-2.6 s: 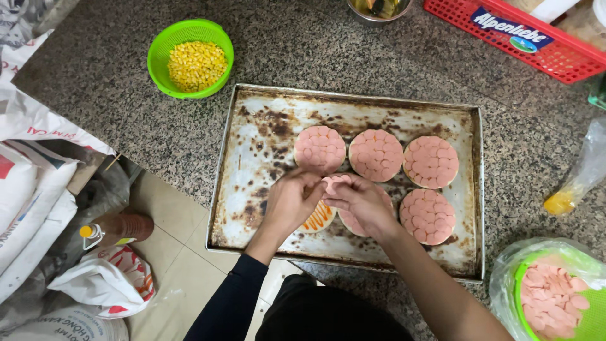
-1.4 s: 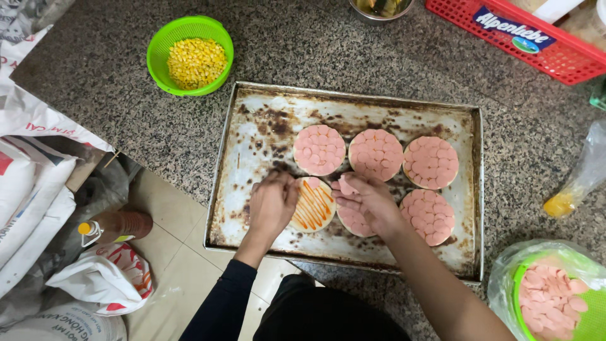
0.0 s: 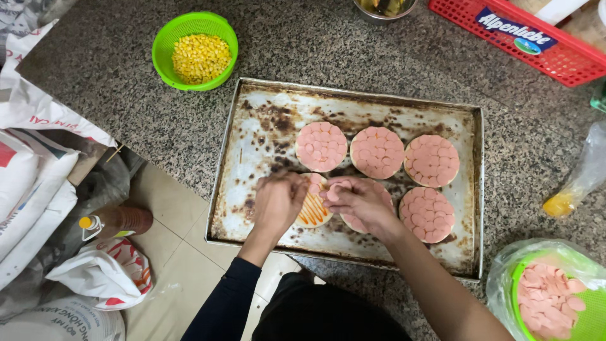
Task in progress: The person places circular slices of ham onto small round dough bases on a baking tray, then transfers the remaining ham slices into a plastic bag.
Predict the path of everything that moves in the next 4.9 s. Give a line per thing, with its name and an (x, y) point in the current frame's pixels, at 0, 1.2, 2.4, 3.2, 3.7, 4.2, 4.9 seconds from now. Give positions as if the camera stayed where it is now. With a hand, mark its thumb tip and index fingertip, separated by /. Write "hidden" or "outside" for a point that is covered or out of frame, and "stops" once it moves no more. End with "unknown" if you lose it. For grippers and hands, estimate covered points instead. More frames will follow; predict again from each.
handful of pink ham slices: (335, 192) (336, 201) (340, 196) (325, 203) (333, 197) (333, 200) (324, 197)
left hand: (303, 186)/(301, 185) (322, 201)/(325, 192) (309, 207)/(303, 210) (318, 205)/(315, 194) (288, 206)/(284, 209) (302, 219)/(296, 221) (311, 192)/(311, 179)
right hand: (335, 191)/(327, 185) (337, 188)/(332, 189) (343, 193)/(340, 191) (329, 194)/(324, 195) (337, 189)/(329, 192) (337, 191)/(332, 193) (327, 187)/(320, 188)

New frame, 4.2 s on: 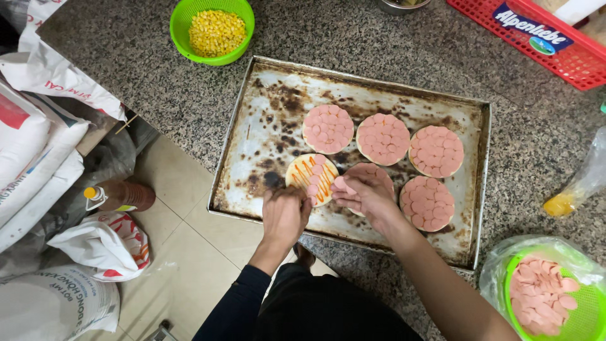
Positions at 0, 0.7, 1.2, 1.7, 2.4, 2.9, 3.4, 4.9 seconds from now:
handful of pink ham slices: (342, 186) (333, 182) (350, 167) (347, 168) (335, 165) (337, 163) (323, 165) (319, 171)
left hand: (310, 200)/(304, 202) (323, 173)/(324, 160) (316, 161)/(315, 163) (316, 155)/(308, 160) (287, 150)/(285, 153) (300, 163)/(294, 164) (317, 163)/(318, 151) (303, 177)/(305, 167)
right hand: (347, 176)/(341, 178) (337, 171)/(330, 173) (355, 159)/(349, 167) (356, 164)/(349, 164) (340, 160)/(335, 161) (343, 163)/(338, 157) (335, 159)/(326, 161) (323, 165)/(318, 169)

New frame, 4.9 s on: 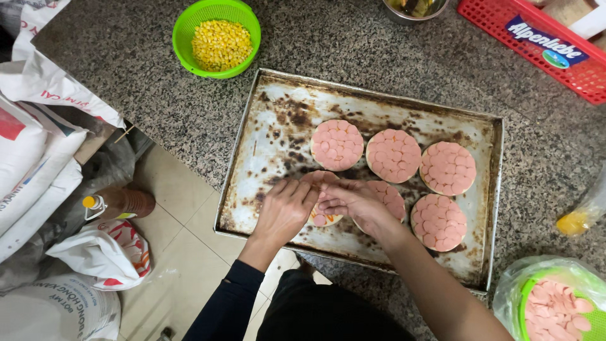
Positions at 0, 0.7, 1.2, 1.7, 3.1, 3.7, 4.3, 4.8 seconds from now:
handful of pink ham slices: (323, 192) (338, 185) (334, 186) (312, 193) hidden hidden hidden hidden
left hand: (307, 201)/(310, 190) (301, 193)/(297, 196) (299, 191)/(288, 199) (307, 193)/(302, 193) (360, 187)/(346, 196) outside outside outside
right hand: (327, 186)/(322, 189) (345, 175)/(339, 178) (337, 183)/(332, 184) (322, 195)/(317, 190) (446, 195)/(432, 197) outside (552, 320)/(567, 306) (583, 310)/(573, 299)

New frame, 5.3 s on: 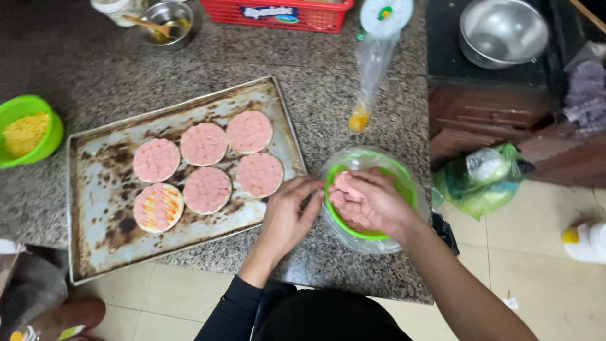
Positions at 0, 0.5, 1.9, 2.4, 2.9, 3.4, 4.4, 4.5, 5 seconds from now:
handful of pink ham slices: (345, 189) (215, 189) (147, 185) (154, 189) (149, 195) (144, 193) (145, 181) (144, 181) (135, 183)
left hand: (319, 195)/(323, 183) (182, 188)/(180, 185) (100, 206)/(105, 207) (116, 205)/(114, 208) (104, 197)/(101, 205) (99, 202)/(102, 204) (105, 189)/(105, 193) (93, 185)/(97, 173) (92, 179)/(97, 170)
right hand: (348, 178)/(338, 180) (208, 175)/(206, 182) (140, 171)/(142, 176) (147, 179)/(151, 184) (141, 189)/(150, 190) (140, 189)/(140, 188) (145, 167)/(142, 170) (142, 167)/(140, 171) (131, 173)/(131, 176)

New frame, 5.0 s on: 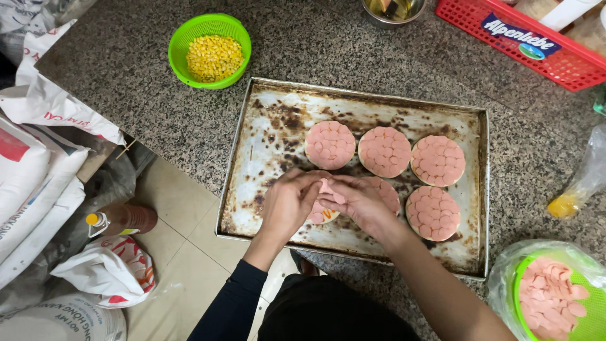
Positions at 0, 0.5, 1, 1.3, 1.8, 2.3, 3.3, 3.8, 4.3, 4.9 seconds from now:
handful of pink ham slices: (329, 191) (329, 191) (332, 192) (342, 188) (349, 190) (344, 192) (339, 190) (345, 192) (342, 195) (337, 197)
left hand: (317, 186)/(321, 175) (314, 185)/(316, 181) (314, 194)/(318, 183) (304, 188)/(307, 181) (314, 186)/(310, 190) (311, 183)/(305, 182) (316, 189)/(316, 187) (310, 194)/(308, 197) (314, 192)/(313, 188) (322, 194)/(326, 188)
right hand: (332, 181)/(324, 180) (331, 181)/(325, 182) (332, 181)/(325, 180) (346, 175)/(340, 175) (351, 182)/(347, 181) (349, 182)/(343, 183) (343, 180)/(335, 181) (349, 185)/(344, 184) (346, 185)/(338, 187) (338, 185)/(330, 187)

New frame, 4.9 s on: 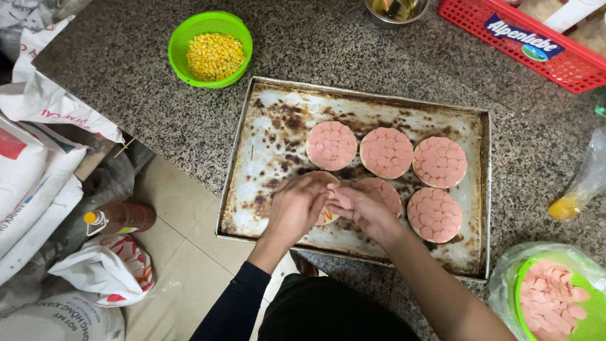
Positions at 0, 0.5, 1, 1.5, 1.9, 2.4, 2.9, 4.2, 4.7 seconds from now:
handful of pink ham slices: (338, 197) (347, 192) (330, 199) (336, 202) (341, 196) (334, 197) (331, 195) (363, 203) (372, 198)
left hand: (323, 194)/(327, 189) (310, 204)/(305, 205) (316, 195)/(321, 184) (317, 206)/(319, 200) (295, 186)/(294, 186) (304, 185)/(298, 185) (290, 186)/(288, 187) (329, 185)/(328, 181) (337, 184)/(333, 183)
right hand: (338, 186)/(331, 187) (348, 181)/(344, 184) (335, 189)/(326, 192) (329, 190)/(324, 188) (345, 186)/(339, 187) (339, 190)/(332, 189) (335, 187)/(326, 185) (361, 201)/(356, 191) (375, 195)/(370, 188)

